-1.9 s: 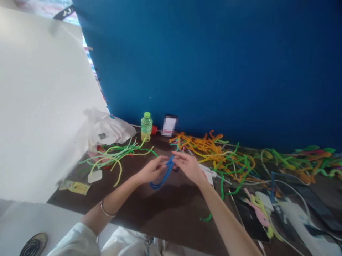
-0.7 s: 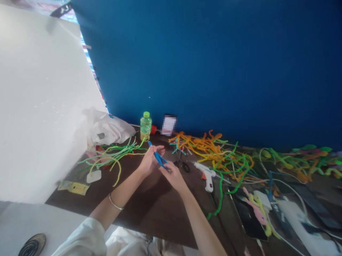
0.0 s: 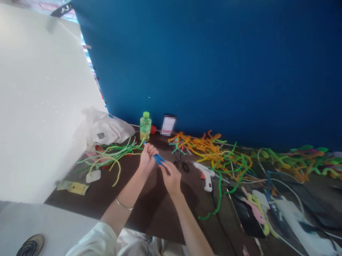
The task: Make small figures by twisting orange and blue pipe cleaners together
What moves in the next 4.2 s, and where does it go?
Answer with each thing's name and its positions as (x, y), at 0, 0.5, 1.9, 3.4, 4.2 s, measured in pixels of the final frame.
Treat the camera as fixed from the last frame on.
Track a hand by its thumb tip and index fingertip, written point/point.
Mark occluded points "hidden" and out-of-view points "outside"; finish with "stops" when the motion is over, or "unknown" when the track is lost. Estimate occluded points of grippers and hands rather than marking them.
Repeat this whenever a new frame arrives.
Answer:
left hand: (147, 143)/(147, 148) (143, 139)/(146, 144) (142, 140)/(146, 145) (164, 164)/(163, 162) (156, 155)/(157, 154)
right hand: (163, 166)/(160, 162) (159, 164)/(158, 163) (165, 161)/(164, 159) (167, 167)/(167, 169) (186, 165)/(188, 163)

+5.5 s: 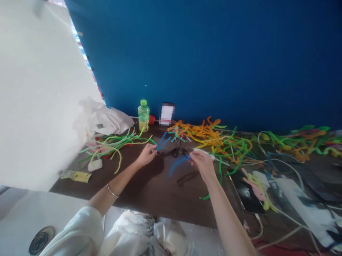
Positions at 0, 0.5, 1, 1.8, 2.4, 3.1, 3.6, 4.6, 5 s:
left hand: (158, 151)/(159, 149) (160, 156)/(161, 150) (160, 149)/(161, 145) (159, 147)/(163, 144) (165, 153)/(167, 151) (163, 155)/(165, 151) (165, 158)/(166, 145) (157, 147)/(161, 143) (163, 152)/(168, 145)
right hand: (190, 154)/(191, 153) (187, 147)/(188, 149) (185, 148)/(188, 149) (179, 149)/(181, 151) (173, 152)/(178, 152) (173, 152)/(171, 152) (171, 154)/(171, 154) (190, 148)/(188, 149) (182, 149)/(180, 150)

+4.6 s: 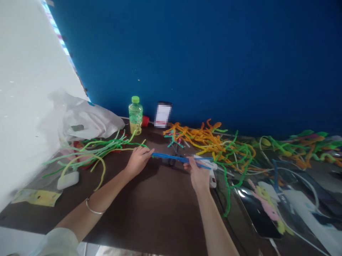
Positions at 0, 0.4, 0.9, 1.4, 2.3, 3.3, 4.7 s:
bundle of blue pipe cleaners: (171, 158) (167, 161) (165, 164) (162, 167) (163, 173) (162, 166) (163, 167)
left hand: (150, 155)/(156, 150) (158, 162)/(163, 153) (156, 165)/(161, 161) (155, 168)/(160, 165) (154, 177)/(158, 175) (161, 164)/(159, 170) (158, 169)/(162, 168)
right hand: (190, 157)/(188, 158) (180, 158)/(178, 159) (179, 176)/(178, 178) (161, 170)/(165, 170) (167, 174)/(165, 178) (174, 171)/(164, 168) (166, 171)/(164, 171)

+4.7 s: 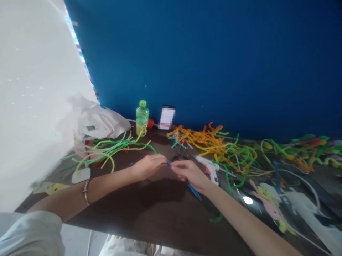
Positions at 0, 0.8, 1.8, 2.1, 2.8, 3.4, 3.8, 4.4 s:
left hand: (164, 166)/(168, 166) (172, 162)/(162, 167) (166, 165)/(173, 159) (164, 168)/(174, 159) (168, 168)/(172, 157) (167, 162)/(166, 167) (170, 161)/(169, 170) (168, 161)/(168, 164)
right hand: (171, 168)/(169, 169) (177, 172)/(171, 167) (172, 167)/(169, 165) (169, 166)/(168, 167) (175, 160)/(174, 165) (175, 159)/(174, 159) (171, 162)/(170, 159) (170, 160)/(168, 159)

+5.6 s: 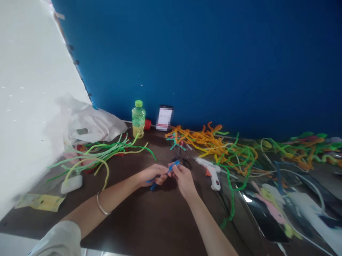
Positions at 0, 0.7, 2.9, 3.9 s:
bundle of blue pipe cleaners: (166, 174) (168, 175) (157, 164) (155, 160)
single blue pipe cleaner: (278, 176) (278, 176) (181, 166) (144, 205)
left hand: (168, 171)/(169, 176) (169, 172)/(169, 177) (161, 158)/(161, 161) (159, 155)/(160, 156)
right hand: (173, 165)/(168, 165) (174, 166)/(170, 166) (197, 169)/(188, 163) (133, 218)/(129, 217)

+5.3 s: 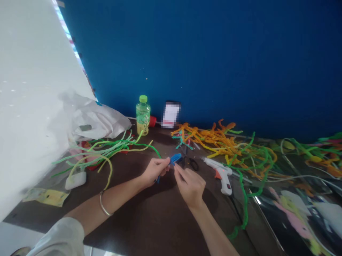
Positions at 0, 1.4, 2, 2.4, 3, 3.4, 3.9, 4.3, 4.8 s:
bundle of blue pipe cleaners: (168, 165) (169, 165) (168, 166) (168, 169) (169, 180) (161, 168) (165, 165) (167, 166) (167, 170)
single blue pipe cleaner: (182, 174) (195, 185) (196, 185) (191, 177) (184, 178) (193, 146) (206, 191) (203, 206) (182, 172)
left hand: (169, 158)/(167, 170) (169, 158)/(166, 164) (168, 159)/(165, 164) (171, 165)/(169, 168) (178, 176)/(174, 181) (172, 164)/(169, 169) (169, 160)/(165, 165) (169, 160)/(167, 167) (170, 163)/(167, 169)
right hand: (177, 169)/(175, 164) (177, 171)/(174, 166) (178, 171)/(174, 167) (179, 169)/(178, 171) (181, 168)/(182, 174) (175, 167)/(173, 169) (171, 165)/(169, 165) (173, 165)/(171, 166) (173, 167)/(172, 169)

